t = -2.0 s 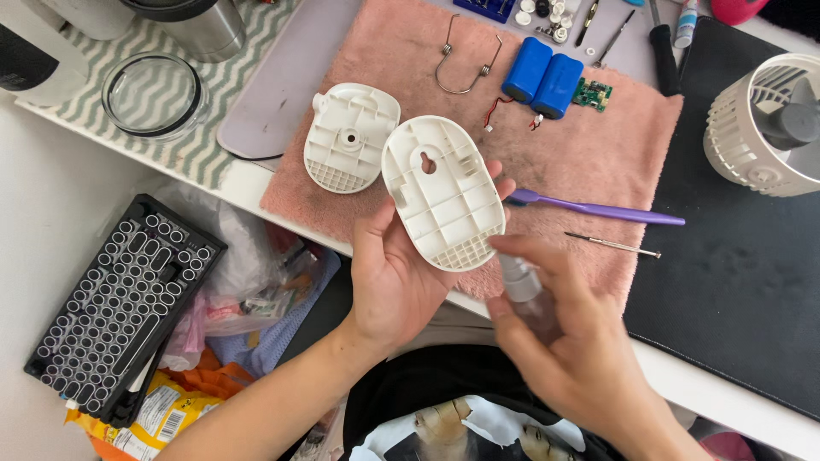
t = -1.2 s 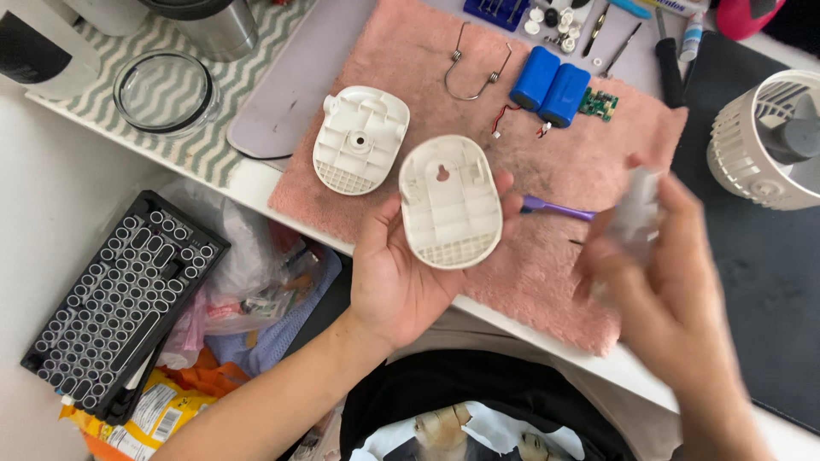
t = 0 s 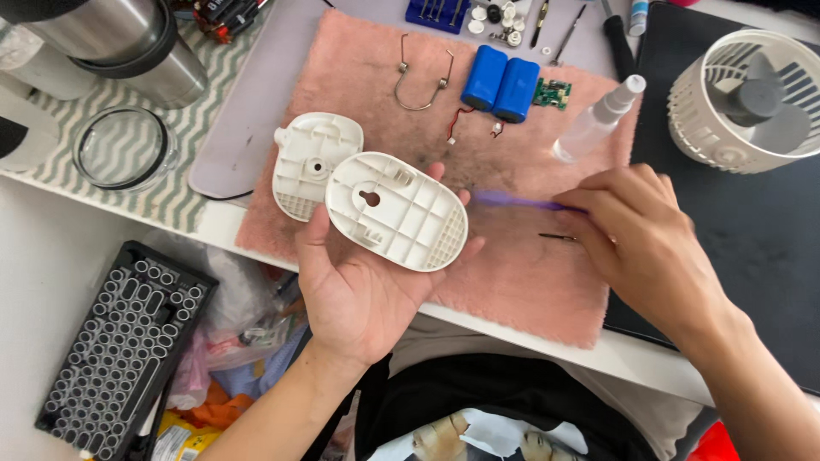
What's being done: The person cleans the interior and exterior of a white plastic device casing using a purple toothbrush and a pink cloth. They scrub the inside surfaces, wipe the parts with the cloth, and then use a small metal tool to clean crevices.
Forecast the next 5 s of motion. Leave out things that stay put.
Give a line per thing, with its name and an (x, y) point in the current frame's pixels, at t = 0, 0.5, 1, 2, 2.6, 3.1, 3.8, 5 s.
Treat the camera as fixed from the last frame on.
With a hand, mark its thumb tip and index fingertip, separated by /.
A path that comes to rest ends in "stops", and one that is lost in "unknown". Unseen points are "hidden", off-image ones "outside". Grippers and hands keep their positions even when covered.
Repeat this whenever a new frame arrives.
white oval plastic casing with keyhole slot: (396, 211) (404, 217) (424, 230) (446, 237) (438, 230) (433, 226) (432, 223) (393, 199)
purple toothbrush: (559, 206) (518, 262) (538, 244) (547, 243) (549, 229) (571, 215) (572, 222) (551, 236)
left hand: (319, 203)/(401, 161) (320, 200)/(395, 161) (346, 200)/(429, 176) (377, 188)/(463, 179) (367, 181)/(448, 164) (361, 177)/(441, 159) (359, 171)/(441, 155) (317, 193)/(381, 144)
right hand: (560, 219)/(557, 201) (515, 268)/(515, 260) (526, 242)/(511, 250) (552, 236)/(525, 248) (554, 220)/(520, 234) (536, 240)/(531, 228) (552, 226)/(538, 230) (499, 243)/(508, 241)

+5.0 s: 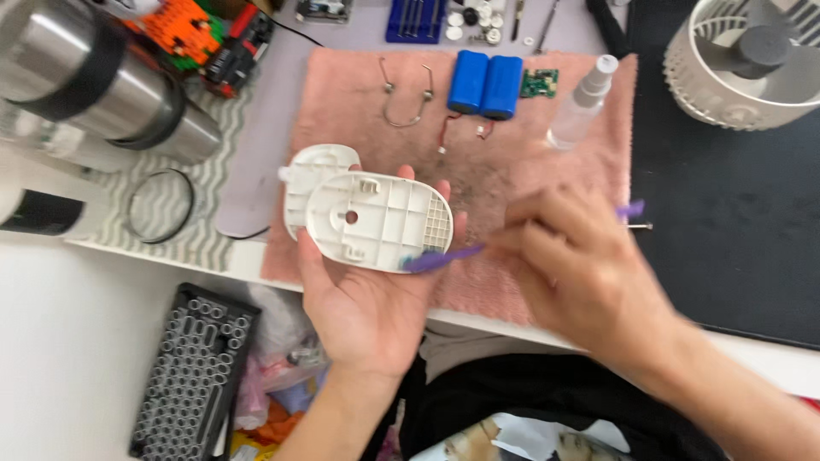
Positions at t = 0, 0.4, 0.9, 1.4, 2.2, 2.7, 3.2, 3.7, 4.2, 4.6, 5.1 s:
white oval plastic casing with keyhole slot: (379, 222) (379, 229) (401, 228) (403, 228) (438, 273) (429, 254) (425, 257) (421, 237) (419, 232) (417, 235) (424, 236)
purple toothbrush: (523, 238) (513, 243) (527, 231) (537, 222) (536, 249) (519, 244) (541, 227) (551, 211) (558, 192) (525, 215) (534, 217)
left hand: (305, 228)/(362, 172) (299, 236)/(363, 177) (312, 233)/(373, 172) (316, 226)/(382, 169) (366, 205)/(464, 202) (358, 198)/(435, 186) (359, 197)/(443, 191) (357, 193)/(432, 177) (345, 191)/(423, 169) (347, 192)/(425, 171) (353, 193)/(430, 174)
right hand: (484, 249)/(494, 246) (504, 242)/(498, 240) (513, 228)/(508, 238) (513, 224)/(514, 225) (537, 247)/(523, 251) (530, 232)/(515, 242) (538, 215)/(528, 241) (534, 221)/(523, 229) (530, 202)/(529, 219) (515, 210)/(510, 228) (509, 221)/(506, 234)

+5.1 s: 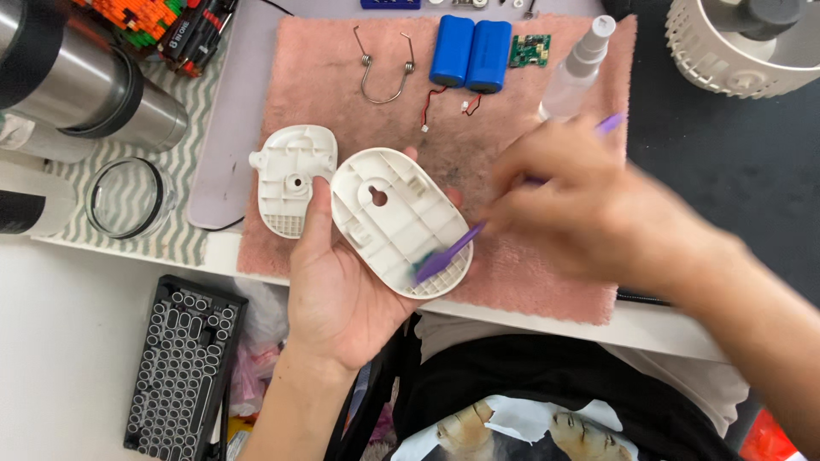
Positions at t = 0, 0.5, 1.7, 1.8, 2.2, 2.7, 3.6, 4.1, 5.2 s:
white oval plastic casing with keyhole slot: (401, 223) (389, 224) (474, 262) (463, 264) (459, 260) (454, 248) stops
purple toothbrush: (518, 200) (620, 166) (604, 207) (605, 211) (589, 199) (545, 185) (595, 200) (543, 191) (538, 200)
left hand: (320, 180)/(406, 155) (293, 192)/(390, 151) (452, 292)/(471, 183) (401, 226)/(460, 178) (397, 215)/(467, 170) (397, 199)/(468, 158) (393, 201)/(462, 160) (396, 201)/(465, 164) (402, 196)/(466, 158)
right hand: (490, 204)/(487, 219) (587, 170)/(593, 176) (573, 208)/(580, 208) (568, 212)/(579, 216) (553, 193)/(560, 195) (511, 180)/(514, 184) (563, 190)/(568, 202) (514, 191)/(517, 193) (510, 198)/(509, 202)

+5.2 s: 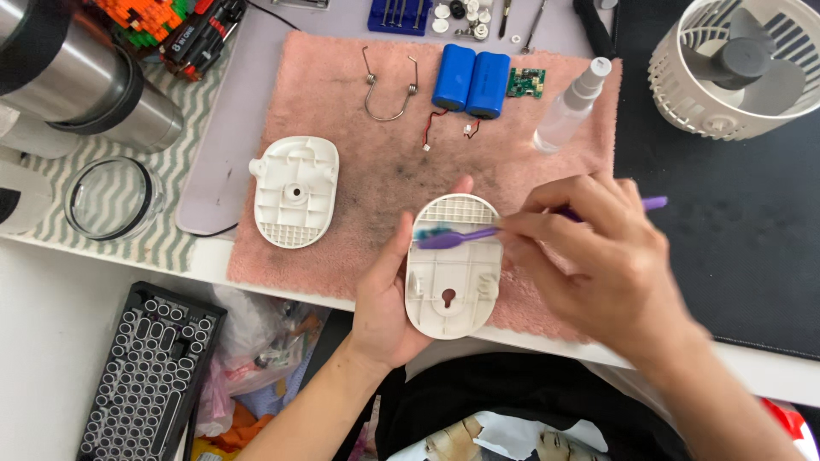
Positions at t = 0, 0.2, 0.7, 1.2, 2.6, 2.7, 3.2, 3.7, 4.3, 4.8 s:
white oval plastic casing with keyhole slot: (452, 266) (461, 276) (464, 335) (457, 319) (448, 289) (449, 288) (438, 255) (416, 239) stops
purple toothbrush: (541, 223) (575, 194) (563, 197) (547, 197) (525, 208) (555, 187) (536, 192) (502, 191) (524, 182) (524, 196)
left hand: (408, 212)/(470, 179) (423, 216)/(497, 199) (459, 246)/(546, 293) (449, 234)/(534, 263) (425, 220)/(505, 249) (422, 218)/(503, 244) (405, 199)/(475, 188) (357, 188)/(422, 149) (351, 192)/(415, 150) (352, 194)/(418, 152)
right hand: (514, 219)/(514, 223) (529, 209)/(534, 216) (540, 208)/(522, 235) (514, 215)/(513, 218) (506, 214)/(500, 214) (508, 210)/(508, 211) (514, 198)/(503, 207) (486, 193)/(477, 197) (483, 199)/(481, 194) (499, 203)/(501, 206)

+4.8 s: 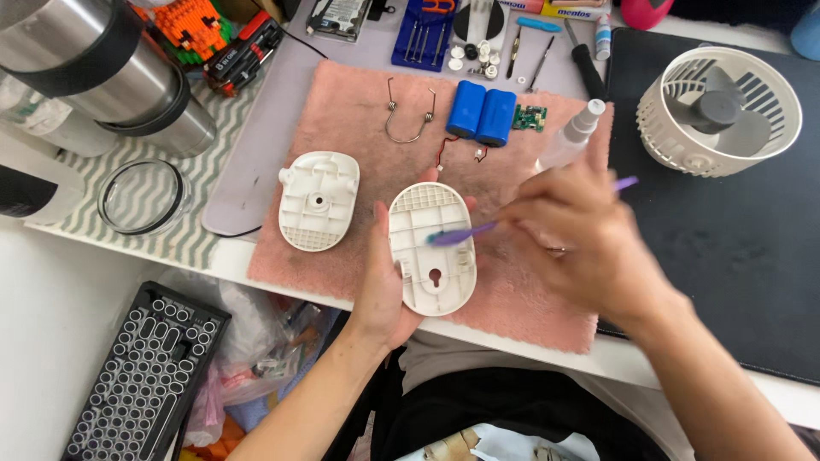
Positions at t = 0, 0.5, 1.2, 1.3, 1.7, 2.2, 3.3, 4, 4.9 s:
white oval plastic casing with keyhole slot: (433, 248) (445, 257) (447, 261) (443, 257) (443, 261) (442, 259) (446, 265) (423, 229) (427, 226)
purple toothbrush: (533, 211) (571, 217) (539, 231) (550, 210) (496, 234) (504, 224) (469, 199) (556, 231) (516, 274)
left hand: (379, 202)/(438, 170) (401, 205)/(459, 180) (404, 205)/(468, 187) (399, 203)/(463, 183) (406, 206)/(471, 189) (402, 200)/(473, 189) (415, 212)/(478, 228) (350, 217)/(438, 176) (442, 266)/(415, 215)
right hand: (511, 217)/(513, 220) (534, 231)/(543, 232) (521, 245)/(519, 243) (515, 235)/(518, 237) (483, 241)/(480, 247) (482, 238)/(483, 243) (477, 197)/(452, 219) (556, 241)/(557, 231) (516, 282)/(503, 278)

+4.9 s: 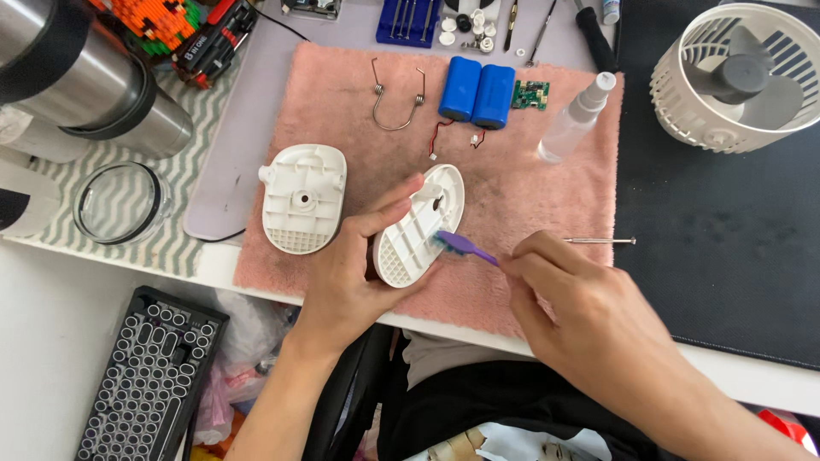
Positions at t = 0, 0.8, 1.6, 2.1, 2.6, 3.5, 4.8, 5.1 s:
white oval plastic casing with keyhole slot: (419, 225) (419, 227) (424, 226) (419, 218) (428, 261) (445, 288) (461, 328) (460, 330)
purple toothbrush: (519, 273) (527, 272) (521, 264) (565, 235) (589, 247) (605, 233) (582, 240) (583, 232)
left hand: (438, 268)/(404, 215) (435, 272)/(405, 213) (443, 270)/(409, 212) (439, 260)/(393, 178) (432, 309)/(383, 173) (446, 345)/(387, 175) (443, 376)/(446, 196) (441, 381)/(453, 212)
right hand: (518, 282)/(505, 277) (526, 290)/(509, 276) (521, 276)/(506, 263) (562, 240)/(544, 227) (573, 255)/(546, 256) (589, 242)/(558, 261) (576, 251)/(540, 257) (583, 246)/(535, 259)

